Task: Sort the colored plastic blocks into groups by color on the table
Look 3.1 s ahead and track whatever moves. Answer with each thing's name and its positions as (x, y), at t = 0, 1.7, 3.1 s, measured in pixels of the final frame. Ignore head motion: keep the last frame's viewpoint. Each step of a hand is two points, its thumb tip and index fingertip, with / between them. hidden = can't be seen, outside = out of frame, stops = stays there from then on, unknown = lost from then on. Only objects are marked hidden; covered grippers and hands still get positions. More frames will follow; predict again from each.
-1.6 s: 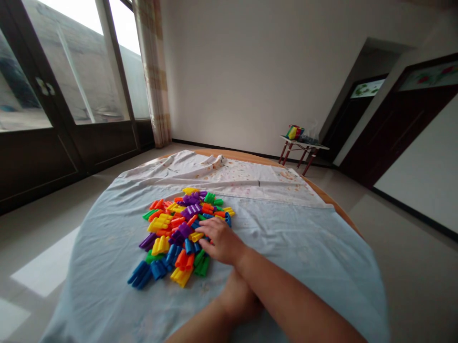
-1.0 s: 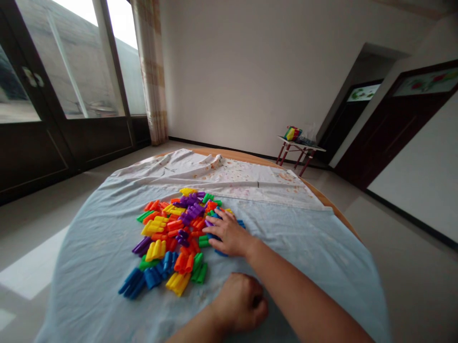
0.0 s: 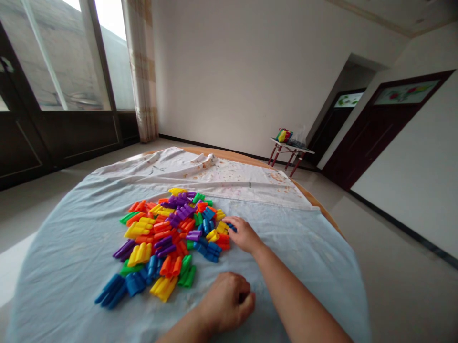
yellow plastic block: (223, 228) (247, 204) (252, 204)
blue plastic block: (232, 227) (229, 229) (244, 236)
left hand: (248, 299)/(240, 305) (248, 292)/(237, 296) (251, 281)/(236, 291)
right hand: (230, 230)/(221, 221) (249, 208)/(245, 199) (250, 243)/(245, 229)

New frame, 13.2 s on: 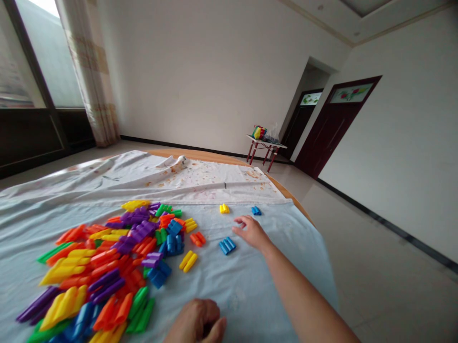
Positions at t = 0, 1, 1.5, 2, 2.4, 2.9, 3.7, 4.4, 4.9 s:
blue plastic block: (227, 246) (235, 228) (256, 212) stops
blue plastic block: (256, 211) (256, 211) (271, 210) (266, 210) (268, 214) stops
orange plastic block: (198, 239) (198, 239) (198, 239) (198, 239) (199, 239) (212, 244) (229, 232) (230, 237) (230, 236)
right hand: (234, 228)/(234, 221) (236, 235)/(237, 219) (270, 213)/(270, 210) (262, 208)/(260, 205) (197, 245)/(197, 237) (214, 235)/(208, 230) (232, 237)/(225, 225) (233, 244)/(227, 232) (232, 243)/(229, 233)

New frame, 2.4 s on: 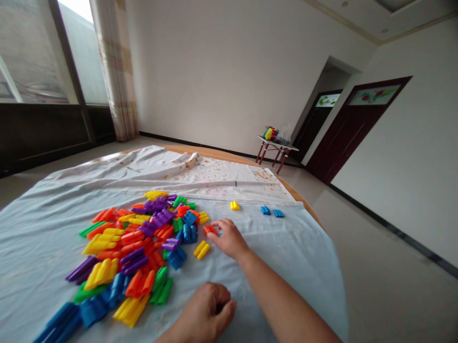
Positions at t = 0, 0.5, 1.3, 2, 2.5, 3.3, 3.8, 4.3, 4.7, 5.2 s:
orange plastic block: (210, 231) (223, 237) (239, 227) (240, 232) stops
left hand: (233, 304)/(218, 316) (234, 305)/(218, 316) (234, 301)/(218, 313) (234, 301)/(218, 313) (233, 303)/(217, 314) (232, 319)/(220, 327) (229, 319)/(219, 327) (230, 314)/(218, 323) (229, 316)/(219, 325) (230, 320)/(220, 327)
right hand: (210, 235)/(209, 228) (225, 228)/(220, 223) (242, 232)/(235, 220) (242, 239)/(237, 227) (242, 238)/(239, 228) (188, 259)/(184, 249) (176, 266)/(174, 254) (197, 225)/(194, 218) (178, 239)/(174, 228) (171, 257)/(171, 244)

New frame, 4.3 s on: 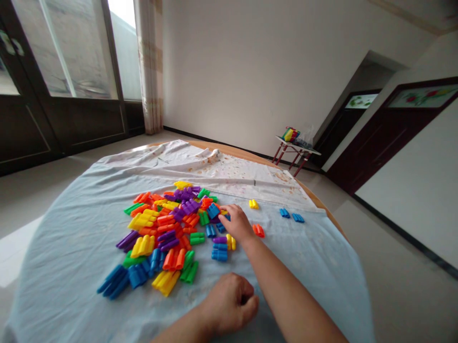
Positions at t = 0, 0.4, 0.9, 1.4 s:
green plastic block: (198, 238) (198, 238) (197, 238) (219, 235)
right hand: (221, 216)/(218, 209) (203, 226)/(200, 216) (197, 241)/(197, 229) (222, 243)/(217, 232)

